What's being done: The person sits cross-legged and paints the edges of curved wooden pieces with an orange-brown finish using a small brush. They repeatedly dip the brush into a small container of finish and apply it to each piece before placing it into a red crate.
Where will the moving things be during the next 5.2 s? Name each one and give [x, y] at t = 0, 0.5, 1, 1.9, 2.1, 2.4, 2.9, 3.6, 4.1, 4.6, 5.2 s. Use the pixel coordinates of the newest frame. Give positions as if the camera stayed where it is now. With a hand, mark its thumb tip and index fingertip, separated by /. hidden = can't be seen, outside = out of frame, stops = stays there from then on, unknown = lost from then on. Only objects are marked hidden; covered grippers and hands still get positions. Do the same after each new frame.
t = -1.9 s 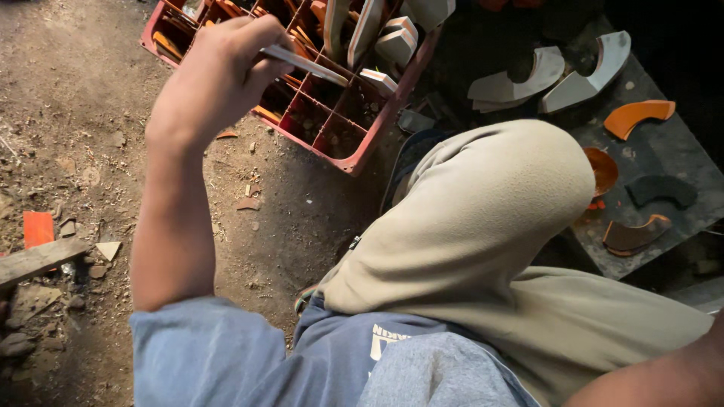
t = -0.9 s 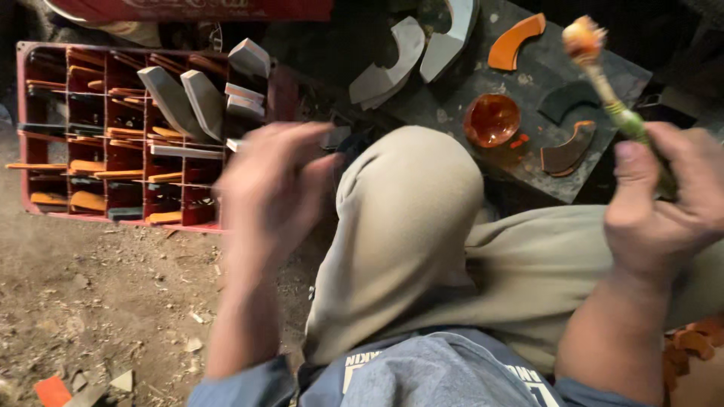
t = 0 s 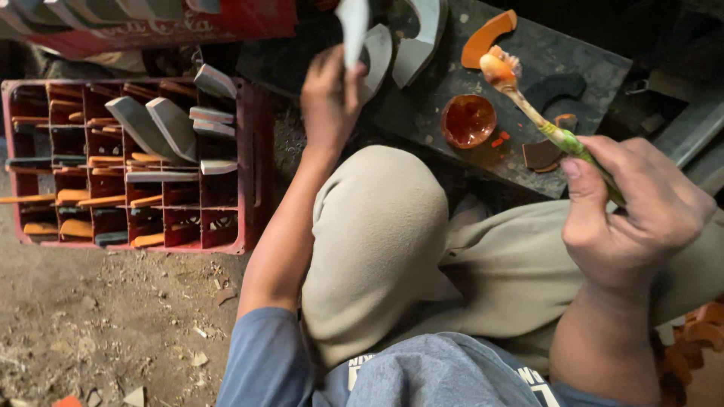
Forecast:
green and white toothbrush: [554, 133] [560, 143] [569, 146] [528, 168] [542, 154] [623, 166] [644, 157] [572, 135] [589, 140] [593, 162] [620, 122]
curved gray wooden piece: [354, 28] [400, 52] [494, 102] [504, 234] [495, 218] [494, 201] [479, 180] [520, 163] [541, 166] [548, 160] [575, 69]
right hand: [577, 155]/[584, 150] [581, 166]/[596, 154] [586, 171]/[592, 172] [542, 180]/[540, 179] [558, 174]/[560, 174] [618, 210]/[620, 216] [614, 211]/[613, 212] [579, 167]/[574, 168] [599, 168]/[593, 169] [604, 179]/[603, 181] [650, 156]/[649, 145]

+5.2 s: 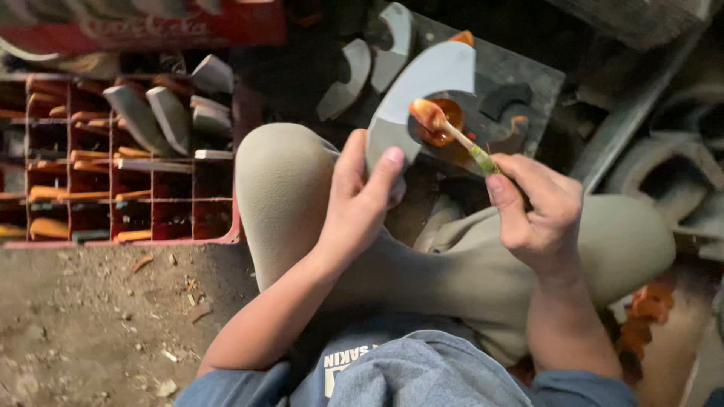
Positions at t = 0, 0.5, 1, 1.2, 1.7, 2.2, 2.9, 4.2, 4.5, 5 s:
green and white toothbrush: [471, 147] [431, 165] [391, 211] [397, 193] [395, 194] [372, 194] [382, 171] [382, 139] [377, 141] [410, 121]
curved gray wooden piece: [398, 104] [360, 139] [334, 171] [330, 177] [330, 174] [333, 166] [330, 153] [326, 136] [329, 133] [338, 128]
left hand: [394, 150]/[394, 158] [353, 182]/[357, 186] [327, 214]/[332, 217] [323, 219]/[327, 220] [323, 220]/[326, 221] [325, 215]/[327, 216] [328, 202]/[328, 200] [321, 187]/[326, 182] [325, 187]/[327, 184] [330, 180]/[331, 179]
right hand: [496, 175]/[494, 165] [453, 191]/[452, 182] [417, 230]/[414, 222] [422, 222]/[418, 213] [407, 228]/[409, 218] [395, 221]/[397, 210] [396, 205]/[396, 196] [392, 174]/[391, 169] [391, 175]/[391, 167] [412, 159]/[409, 156]

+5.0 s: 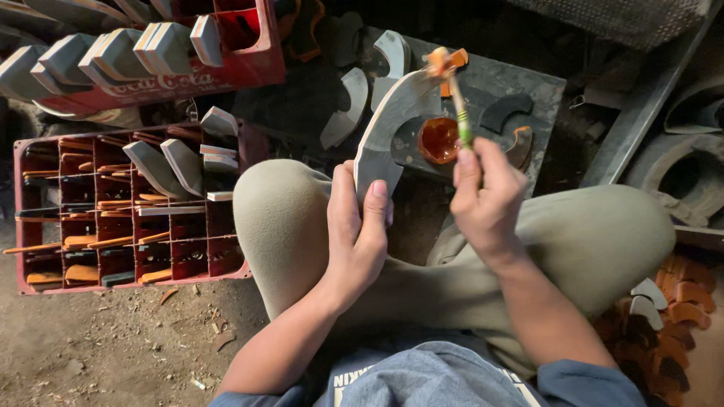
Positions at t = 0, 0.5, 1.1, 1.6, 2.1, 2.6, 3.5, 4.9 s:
green and white toothbrush: [459, 111] [472, 106] [458, 111] [524, 98] [449, 116] [463, 103] [448, 103] [514, 81]
curved gray wooden piece: [385, 123] [380, 115] [365, 111] [412, 58] [409, 72] [410, 61] [408, 56] [426, 82]
left hand: [380, 181]/[379, 179] [376, 171]/[379, 168] [360, 171]/[365, 158] [363, 116]/[354, 75] [370, 126]/[357, 92] [373, 114]/[356, 84] [365, 115]/[354, 87] [374, 134]/[357, 94]
right hand: [464, 151]/[460, 148] [477, 149]/[474, 141] [475, 144]/[479, 138] [530, 138]/[525, 130] [469, 146]/[469, 134] [478, 137]/[474, 127] [475, 129]/[472, 121] [541, 107]/[532, 100]

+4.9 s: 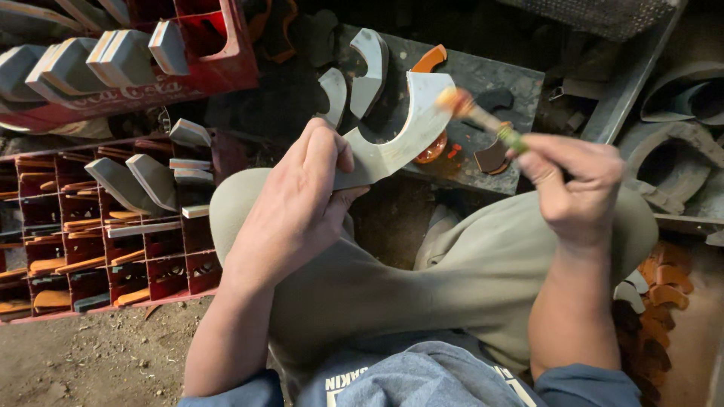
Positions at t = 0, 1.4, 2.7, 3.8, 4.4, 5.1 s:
green and white toothbrush: [496, 127] [485, 140] [499, 115] [474, 125] [491, 122] [515, 64]
curved gray wooden piece: [408, 145] [420, 158] [414, 143] [407, 140] [406, 131] [366, 83]
left hand: [358, 193]/[338, 161] [363, 201]/[357, 168] [353, 194]/[350, 160] [362, 187]/[351, 155] [365, 178]/[347, 149] [323, 153]/[286, 125]
right hand: [523, 153]/[514, 145] [521, 157]/[511, 149] [533, 143]/[527, 136] [510, 150]/[506, 139] [521, 146]/[509, 140] [532, 115]/[525, 111]

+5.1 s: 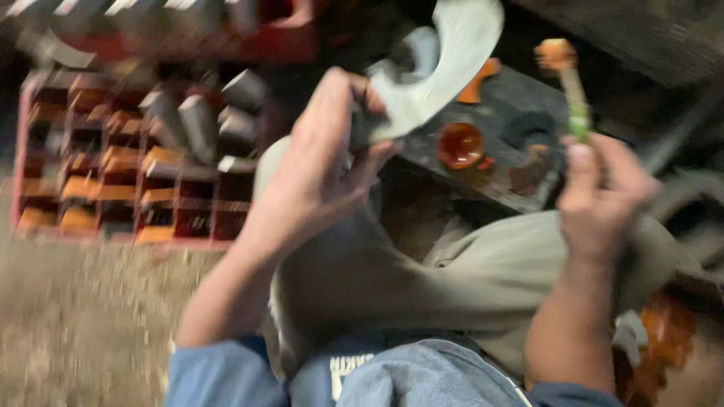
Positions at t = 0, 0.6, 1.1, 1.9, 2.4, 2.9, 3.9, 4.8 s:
green and white toothbrush: [574, 99] [511, 116] [509, 114] [488, 126] [495, 135] [543, 144] [455, 155] [465, 151]
curved gray wooden piece: [436, 88] [145, 214] [170, 193] [168, 195] [184, 193] stops
curved gray wooden piece: [422, 51] [422, 51] [422, 51] [422, 51] [422, 51] [421, 64] [408, 108] [384, 105]
left hand: [386, 145]/[363, 112] [133, 243]/[100, 219] [168, 203]/[151, 193] [167, 194]/[139, 185] [311, 165]/[298, 162] [429, 93]/[420, 63] [400, 137]/[427, 117] [374, 138]/[401, 117]
right hand: [580, 150]/[573, 146] [519, 147]/[509, 144] [528, 157]/[517, 150] [508, 158]/[499, 154] [507, 159]/[507, 155] [554, 169]/[553, 163] [472, 169]/[470, 173] [480, 171]/[479, 173]

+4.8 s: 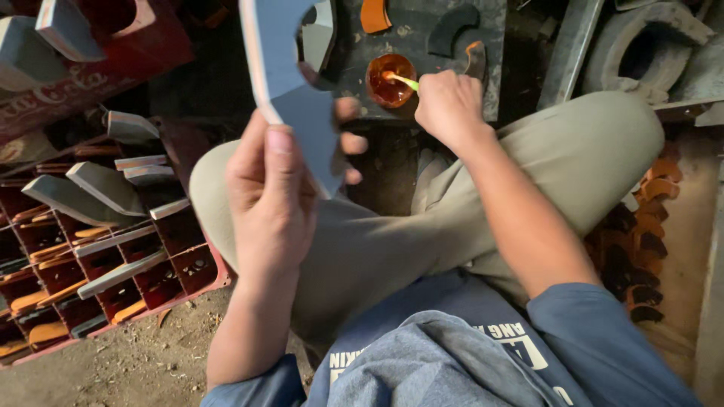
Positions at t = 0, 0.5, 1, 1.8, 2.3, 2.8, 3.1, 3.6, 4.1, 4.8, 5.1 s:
green and white toothbrush: [407, 81] [477, 53] [488, 41] [465, 39] outside [422, 52] [404, 41] [416, 44] [411, 40] [379, 43] [355, 69]
curved gray wooden piece: [281, 77] [282, 81] [288, 87] [288, 89] [350, 6] [318, 17] [309, 18] [311, 13] [311, 21] [300, 23] [299, 13]
left hand: [279, 128]/[305, 84] [277, 127]/[304, 84] [278, 138]/[309, 92] [269, 147]/[311, 103] [308, 64]/[362, 75] [339, 83]/[342, 80] [332, 81]/[335, 71] [330, 81]/[337, 68] [331, 88]/[338, 73] [322, 94]/[326, 91] [317, 89]/[319, 89]
right hand: [432, 96]/[432, 99] [485, 107]/[495, 103] [492, 96]/[492, 98] [489, 83]/[488, 87] [628, 35]/[597, 23] [462, 81]/[457, 66] [446, 65]/[440, 54] [455, 67]/[451, 54] [458, 66]/[450, 51] [422, 73]/[416, 63] [402, 88]/[398, 82]

